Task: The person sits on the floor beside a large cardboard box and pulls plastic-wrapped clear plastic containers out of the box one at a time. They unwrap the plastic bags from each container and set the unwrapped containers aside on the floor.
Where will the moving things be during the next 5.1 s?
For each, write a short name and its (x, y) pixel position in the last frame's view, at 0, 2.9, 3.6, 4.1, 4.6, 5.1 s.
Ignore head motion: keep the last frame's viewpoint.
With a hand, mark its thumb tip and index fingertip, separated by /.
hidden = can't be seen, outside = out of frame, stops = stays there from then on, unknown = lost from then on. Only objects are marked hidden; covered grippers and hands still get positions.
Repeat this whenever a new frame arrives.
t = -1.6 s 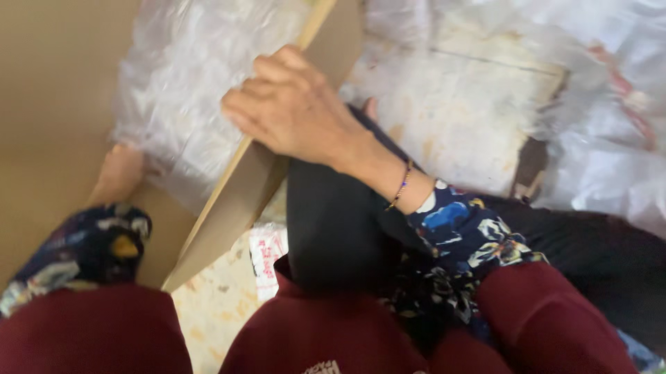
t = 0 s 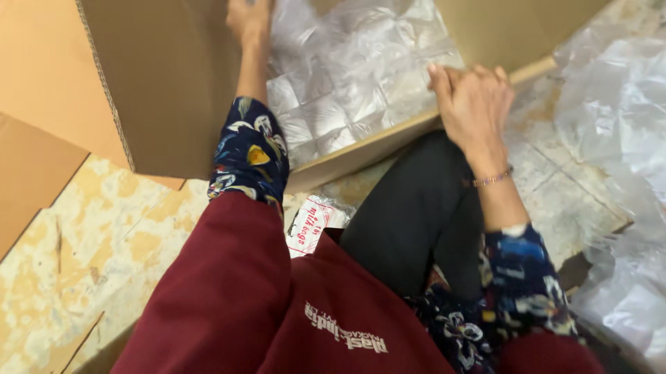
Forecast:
bagged clear plastic container: hidden hidden hidden outside (527, 40) (430, 64)
left hand: outside (251, 67)/(246, 66) (346, 41)/(363, 31) (486, 73)/(506, 58) (484, 18)/outside (439, 80)/(418, 74)
right hand: (432, 70)/(434, 88) (427, 100)/(431, 112) (580, 213)/(613, 199) outside (562, 34)/outside (596, 249)/(615, 236)

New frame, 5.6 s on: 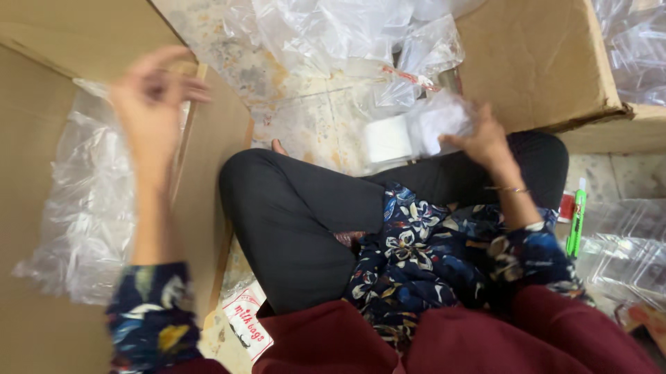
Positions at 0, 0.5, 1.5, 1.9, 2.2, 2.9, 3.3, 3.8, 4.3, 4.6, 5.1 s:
bagged clear plastic container: (441, 123) (381, 134) (123, 105) hidden hidden hidden hidden hidden hidden hidden hidden
bagged clear plastic container: (387, 140) (371, 140) (336, 139) (268, 89) (65, 68) (114, 98) hidden hidden hidden hidden hidden
bagged clear plastic container: hidden hidden (424, 119) (424, 119) (424, 119) (424, 119) (407, 127) (105, 85) (52, 83) (41, 82) (65, 88)
left hand: (182, 71)/(187, 52) (357, 146)/(341, 112) (153, 82)/(109, 65) (223, 84)/(211, 49) (0, 56)/outside (89, 79)/(81, 70) (248, 101)/(260, 85) (94, 87)/(82, 69) (60, 95)/(20, 72) (75, 107)/(62, 114) (104, 82)/(100, 100)
right hand: (442, 138)/(474, 92) (391, 149)/(410, 106) (347, 164)/(337, 114) (295, 131)/(291, 66) (168, 138)/(138, 107) (341, 103)/(345, 71) (395, 144)/(424, 106) (183, 153)/(156, 95) (202, 173)/(185, 147) (185, 188)/(182, 157) (178, 188)/(183, 161)

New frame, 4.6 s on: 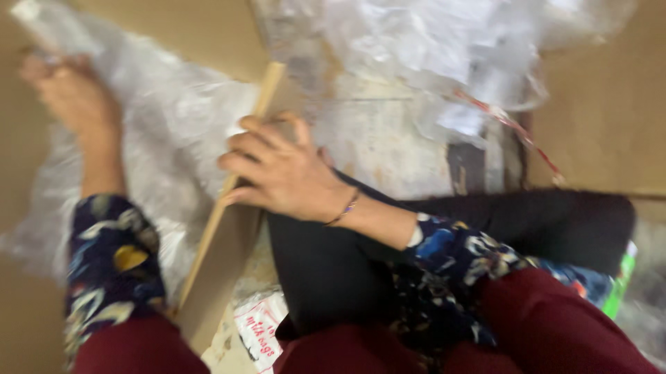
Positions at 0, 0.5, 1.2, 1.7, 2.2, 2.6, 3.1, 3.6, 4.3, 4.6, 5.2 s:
bagged clear plastic container: (54, 29) (85, 42) (91, 53) stops
bagged clear plastic container: (453, 112) (453, 112) (459, 124) (303, 77) (155, 181) hidden hidden hidden hidden hidden hidden
bagged clear plastic container: hidden hidden hidden hidden hidden hidden (456, 14) (172, 104) (135, 113) hidden hidden
bagged clear plastic container: hidden hidden hidden hidden hidden hidden hidden hidden (431, 47) (414, 81) (32, 81)
left hand: (88, 62)/(71, 67) (128, 38)/(119, 57) (249, 124)/(247, 93) (220, 85)/(222, 65) (151, 143)/(159, 151) (214, 147)/(198, 165) (195, 116)/(196, 107) (131, 93)/(122, 62) (149, 119)/(104, 103) (158, 94)/(149, 69) (80, 93)/(49, 83)
right hand: (229, 199)/(230, 162) (224, 202)/(232, 169) (432, 138)/(452, 105) (307, 88)/(326, 30) (273, 137)/(262, 109) (414, 28)/outside (418, 25)/outside (202, 155)/(141, 96) (410, 73)/(436, 25) (384, 105)/(403, 68) (196, 125)/(186, 106)

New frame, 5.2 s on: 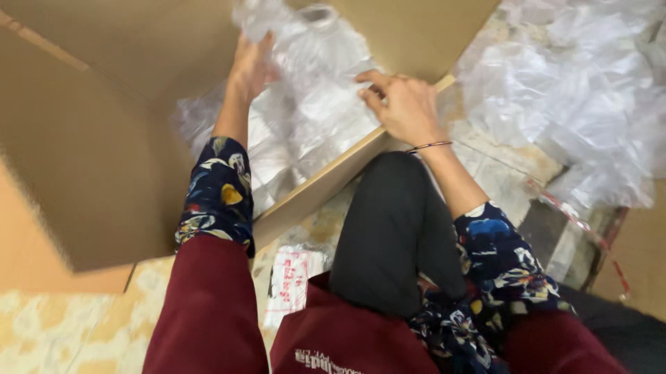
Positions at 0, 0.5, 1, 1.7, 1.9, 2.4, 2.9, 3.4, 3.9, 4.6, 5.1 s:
bagged clear plastic container: (265, 23) (318, 64) hidden hidden hidden hidden hidden hidden hidden hidden hidden
bagged clear plastic container: hidden hidden (525, 117) (378, 35) (265, 15) (279, 43) hidden hidden hidden hidden hidden
bagged clear plastic container: hidden hidden hidden hidden hidden (489, 109) (498, 126) (283, 99) (285, 149) (297, 149) (301, 144)
bagged clear plastic container: hidden hidden hidden hidden hidden hidden hidden hidden hidden (478, 82) (490, 110)
left hand: (285, 44)/(268, 30) (338, 60)/(331, 47) (409, 132)/(412, 101) (358, 16)/outside (262, 9)/(268, 19) (290, 66)/(272, 94) (391, 80)/(410, 50) (270, 86)/(275, 84) (283, 133)/(282, 129) (301, 127)/(288, 130) (298, 141)/(285, 153)
right hand: (358, 93)/(358, 79) (490, 89)/(497, 72) (487, 141)/(527, 111) (412, 67)/(445, 19) (387, 88)/(387, 89) (488, 133)/(508, 113) (490, 136)/(534, 116) (384, 62)/(373, 56) (445, 79)/(439, 73) (460, 96)/(488, 71) (509, 109)/(526, 102)

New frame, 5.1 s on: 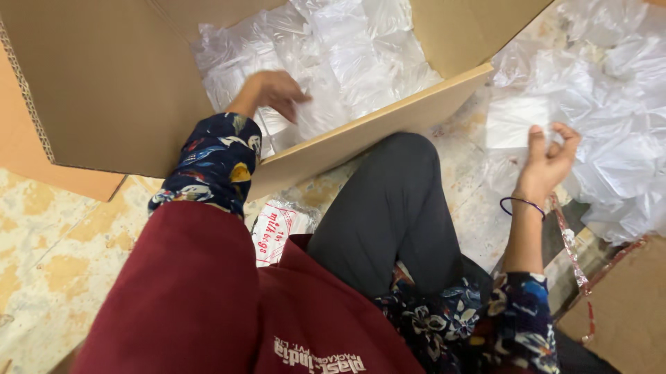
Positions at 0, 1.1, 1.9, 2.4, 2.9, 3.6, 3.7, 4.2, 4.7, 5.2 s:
bagged clear plastic container: (518, 123) (286, 115) (311, 98) hidden hidden hidden hidden hidden hidden hidden
bagged clear plastic container: hidden hidden (493, 144) (386, 49) (311, 61) (315, 60) hidden hidden hidden hidden
bagged clear plastic container: hidden hidden hidden (445, 8) (391, 24) (291, 9) outside (276, 14) (280, 17) (310, 4)
left hand: (316, 101)/(299, 110) (316, 96)/(284, 92) (337, 63)/(329, 45) (383, 4)/outside (296, 37)/(286, 37) outside outside/(280, 0) outside (259, 6)/outside (305, 9)/(300, 3)
right hand: (538, 127)/(557, 124) (564, 64)/(569, 62) (479, 166)/(515, 133) outside (397, 13)/outside (378, 21)/outside (370, 31)/outside (368, 35)/(380, 8) (366, 42)/(372, 20) (364, 44)/(369, 23)

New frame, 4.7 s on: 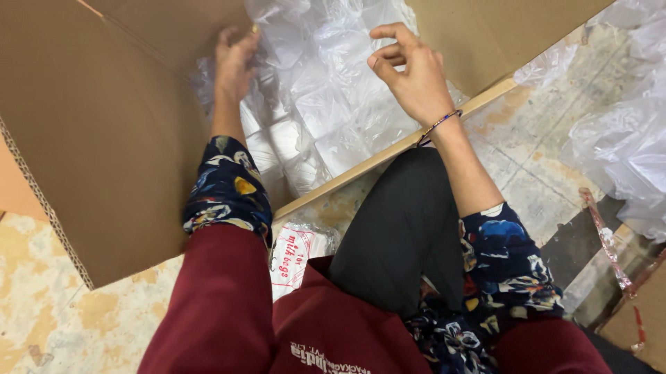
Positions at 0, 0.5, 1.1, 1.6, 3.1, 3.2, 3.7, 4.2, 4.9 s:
bagged clear plastic container: (279, 36) (308, 20) (271, 25) (261, 27) hidden hidden (275, 24) (275, 24) hidden
bagged clear plastic container: hidden hidden hidden hidden hidden hidden (619, 147) (576, 164) (249, 65)
left hand: (257, 29)/(235, 21) (303, 27)/(297, 21) (274, 34)/(263, 62) (279, 45)/(241, 36) (300, 150)/(295, 134) (287, 145)/(290, 126) (270, 164)/(279, 135) (370, 104)/(377, 93) (245, 63)/(220, 37)
right hand: (371, 59)/(376, 35) (370, 61)/(373, 39) (369, 68)/(370, 54) (436, 94)/(436, 79) (552, 138)/(568, 115) (560, 138)/(582, 112) (565, 132)/(606, 114) (547, 161)/(579, 136) (385, 100)/(379, 82)

